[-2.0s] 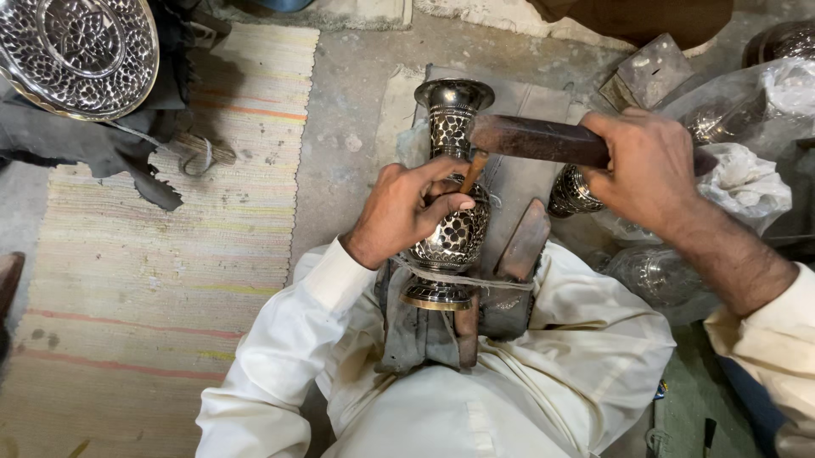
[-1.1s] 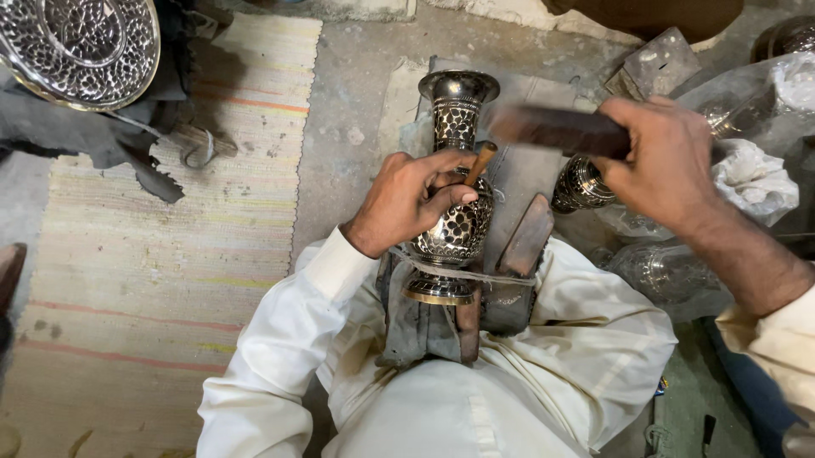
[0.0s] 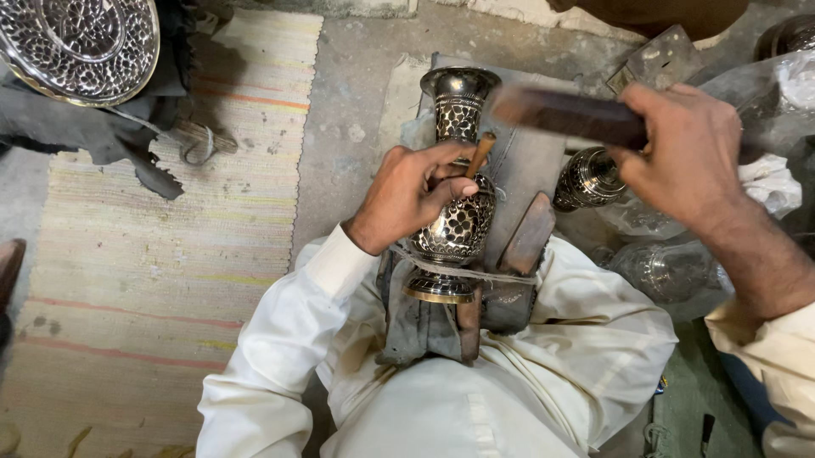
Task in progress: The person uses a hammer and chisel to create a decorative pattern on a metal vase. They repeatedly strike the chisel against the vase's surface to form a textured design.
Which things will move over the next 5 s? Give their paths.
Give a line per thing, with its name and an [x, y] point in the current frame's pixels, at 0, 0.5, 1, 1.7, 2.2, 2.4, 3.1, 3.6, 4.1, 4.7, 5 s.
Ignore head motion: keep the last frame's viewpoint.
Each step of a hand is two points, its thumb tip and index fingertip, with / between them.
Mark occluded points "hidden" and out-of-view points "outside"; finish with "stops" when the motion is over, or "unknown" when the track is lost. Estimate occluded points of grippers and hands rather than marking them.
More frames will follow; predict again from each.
small chisel with orange-brown handle: [478, 160] [461, 157] [469, 171] [472, 174] [474, 177] [474, 177] [471, 165] [458, 163] [440, 178] stops
dark wooden hammering stick: [618, 126] [645, 151] [602, 129] [618, 127] [609, 148] [629, 151] [613, 133] [630, 154] [582, 149] [565, 88] [581, 111]
left hand: [470, 190]/[474, 149] [463, 182]/[464, 146] [466, 195]/[467, 157] [470, 194]/[473, 154] [470, 200]/[472, 161] [473, 199]/[476, 161] [469, 190]/[471, 148] [464, 184]/[467, 153] [449, 198]/[441, 168] stops
right hand: [623, 141]/[627, 119] [619, 172]/[612, 134] [600, 143]/[606, 133] [591, 151]/[620, 140] [614, 156]/[613, 137] [625, 157]/[622, 134] [613, 156]/[617, 120] [624, 178]/[607, 138] [564, 168]/[567, 141] [556, 121]/[567, 84] [577, 134]/[570, 103]

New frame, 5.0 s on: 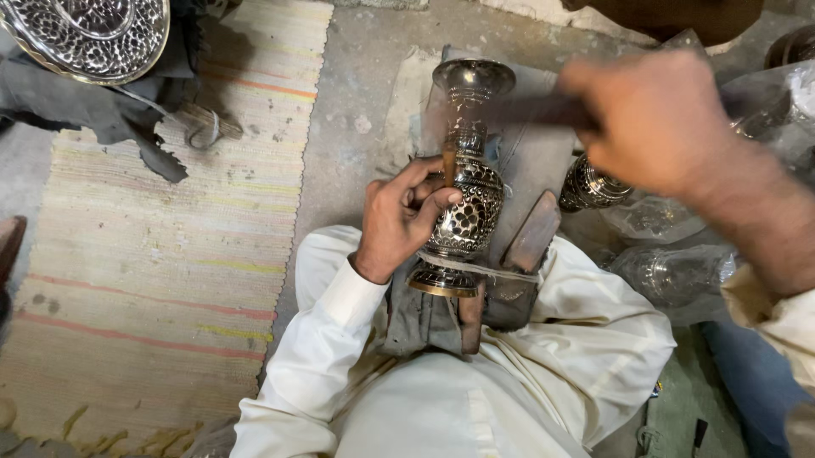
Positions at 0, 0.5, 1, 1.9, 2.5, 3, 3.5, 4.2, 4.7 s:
small chisel with orange-brown handle: [448, 170] [454, 172] [456, 172] [438, 166] [428, 198] [430, 197] [431, 197] [433, 197] [421, 195]
dark wooden hammering stick: [592, 111] [611, 116] [612, 111] [605, 102] [545, 105] [595, 85] [596, 82] [595, 80] [595, 71]
left hand: [454, 190]/[447, 158] [456, 190]/[450, 160] [459, 194]/[456, 157] [452, 186]/[439, 162] [445, 207]/[425, 194] [448, 205]/[426, 196] [447, 207]/[428, 194] [449, 208]/[431, 189] [437, 204]/[422, 186]
right hand: [587, 133]/[582, 102] [601, 136]/[585, 95] [602, 125]/[600, 90] [587, 122]/[552, 88] [540, 124]/[520, 84] [563, 100]/[519, 75] [570, 91]/[534, 69] [575, 112]/[545, 76] [574, 91]/[553, 63]

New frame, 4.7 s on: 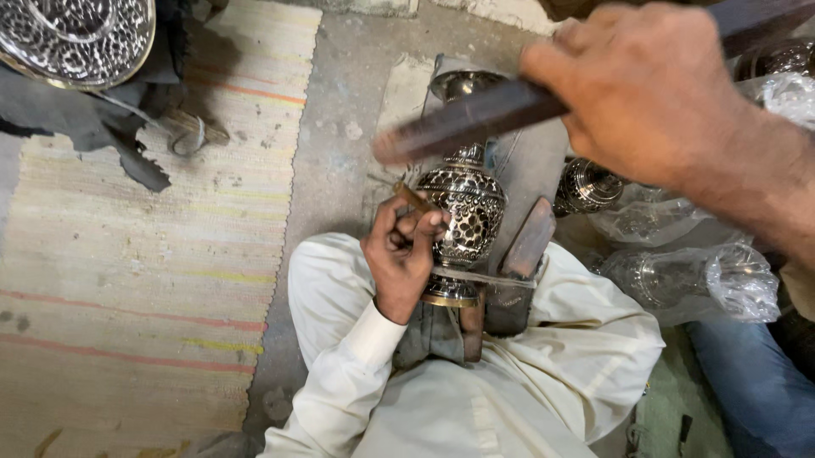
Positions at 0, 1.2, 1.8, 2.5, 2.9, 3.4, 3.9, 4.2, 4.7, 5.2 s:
small chisel with orange-brown handle: [418, 202] [362, 203] [404, 180] [518, 205] [521, 210] [519, 211] [522, 215] [520, 215] [519, 216] [523, 207]
dark wooden hammering stick: [592, 83] [579, 152] [540, 314] [533, 286] [569, 275] [583, 280] [596, 277] [577, 276] [604, 282] [581, 279]
left hand: [434, 211]/[418, 193] [381, 207]/[371, 188] [412, 210]/[418, 169] [491, 224]/[523, 199] [494, 228]/[515, 202] [492, 227]/[514, 204] [488, 222]/[521, 208] [487, 224]/[509, 209] [490, 227]/[522, 209] [496, 227]/[521, 204]
right hand: [571, 101]/[551, 74] [571, 195]/[585, 168] [524, 299]/[520, 296] [510, 296]/[511, 274] [534, 282]/[556, 267] [554, 276]/[583, 260] [549, 282]/[574, 267] [558, 283]/[581, 277] [561, 285]/[589, 274] [546, 282]/[568, 268]

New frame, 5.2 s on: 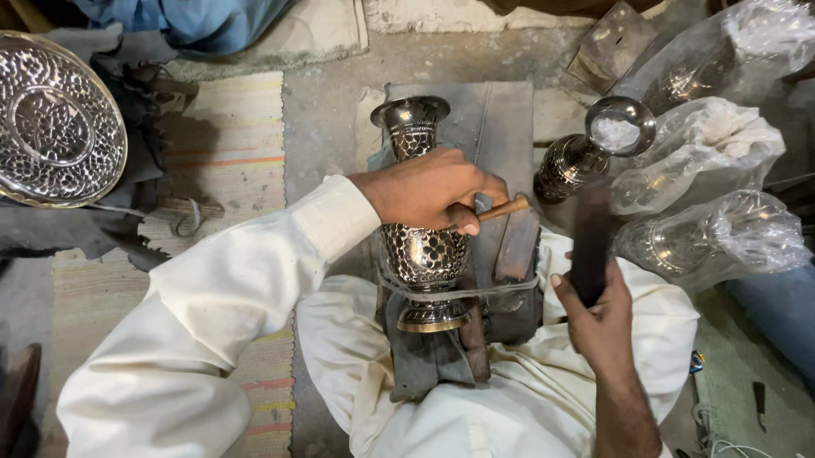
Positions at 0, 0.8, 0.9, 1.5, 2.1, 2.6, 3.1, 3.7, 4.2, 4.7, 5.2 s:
small chisel with orange-brown handle: [499, 210] [502, 223] [501, 224] [505, 225] [505, 228] [505, 231] [503, 232] [507, 230] [505, 233] [503, 234] [415, 203]
dark wooden hammering stick: [588, 265] [555, 282] [551, 276] [600, 268] [618, 272] [591, 277] [574, 281] [569, 279] [586, 280] [548, 281] [524, 303]
left hand: [478, 236]/[497, 208] [476, 244]/[502, 219] [476, 246]/[499, 222] [477, 243]/[499, 222] [478, 246]/[496, 225] [478, 243]/[497, 226] [474, 246]/[487, 227] [478, 245]/[501, 227] [478, 248]/[503, 232] [483, 254]/[507, 231] [427, 224]/[423, 182]
right hand: [554, 276]/[573, 256] [531, 299]/[541, 279] [525, 296]/[535, 278] [550, 282]/[573, 261] [560, 282]/[582, 268] [555, 291]/[576, 274] [557, 291]/[577, 277] [540, 293]/[556, 278] [554, 290]/[576, 275] [526, 309]/[536, 294] [501, 314]/[510, 286]

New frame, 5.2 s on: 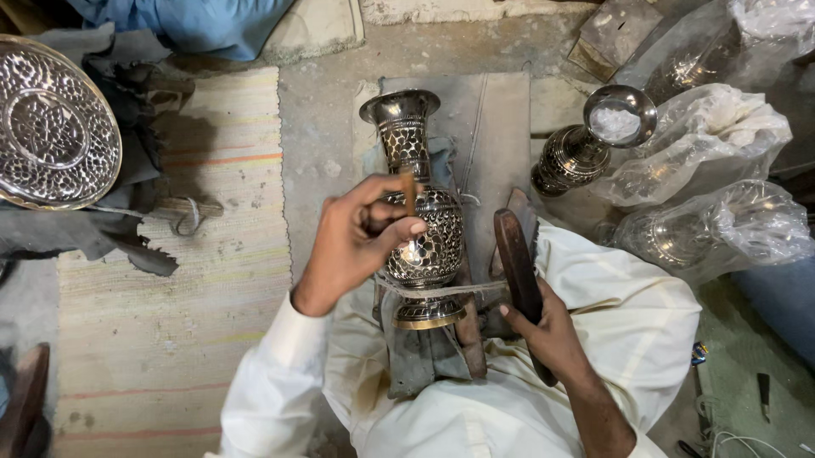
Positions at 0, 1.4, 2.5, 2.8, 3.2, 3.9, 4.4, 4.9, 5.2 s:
small chisel with orange-brown handle: [410, 200] [413, 217] [415, 214] [418, 208] [418, 211] [419, 211] [436, 208] [426, 200] [440, 211]
dark wooden hammering stick: [525, 296] [527, 146] [550, 102] [542, 98] [551, 97] [555, 95] [550, 100] [585, 137] [563, 125]
left hand: [423, 220]/[418, 179] [433, 221]/[407, 203] [436, 216]/[412, 199] [437, 215]/[414, 198] [435, 216]/[412, 199] [439, 219]/[414, 204] [448, 221]/[429, 198] [438, 222]/[423, 190] [449, 226]/[437, 195]
right hand: [502, 308]/[510, 279] [519, 155]/[520, 136] [528, 127]/[515, 92] [533, 125]/[519, 91] [532, 119]/[519, 94] [546, 119]/[526, 88] [567, 137]/[541, 101] [576, 160]/[562, 126] [555, 150]/[564, 122]

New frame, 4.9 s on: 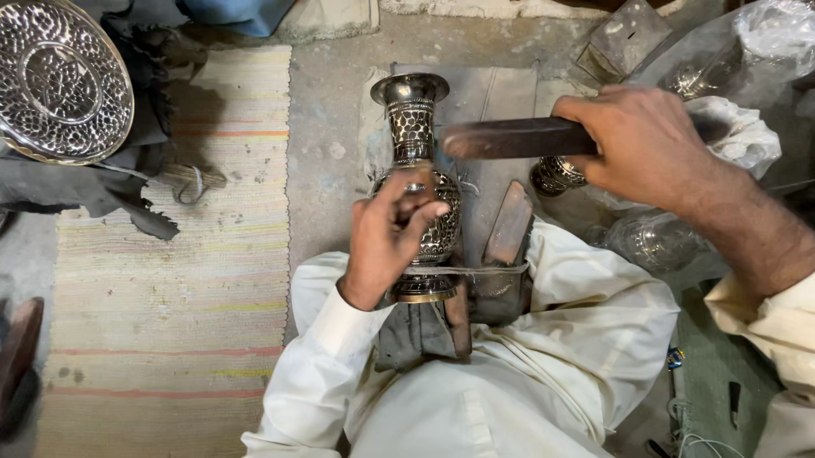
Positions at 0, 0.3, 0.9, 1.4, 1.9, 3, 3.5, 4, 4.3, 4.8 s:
small chisel with orange-brown handle: [428, 184] [441, 196] [441, 193] [446, 190] [445, 193] [454, 185] [454, 199] [452, 196] [456, 195] [459, 194]
dark wooden hammering stick: [586, 136] [566, 123] [569, 122] [574, 115] [577, 135] [607, 171] [576, 161] [591, 140] [580, 153] [579, 163]
left hand: [438, 207]/[426, 175] [448, 211]/[439, 180] [448, 208]/[436, 178] [449, 206]/[440, 175] [450, 207]/[439, 175] [456, 206]/[456, 168] [450, 220]/[447, 187] [448, 219]/[442, 186] [455, 214]/[453, 182] [458, 215]/[456, 184]
right hand: [575, 158]/[564, 124] [556, 146]/[567, 119] [561, 146]/[567, 118] [560, 150]/[561, 118] [562, 146]/[566, 124] [594, 186]/[576, 152] [568, 184]/[574, 158] [559, 168]/[575, 152] [565, 174]/[569, 152] [564, 172]/[575, 150]

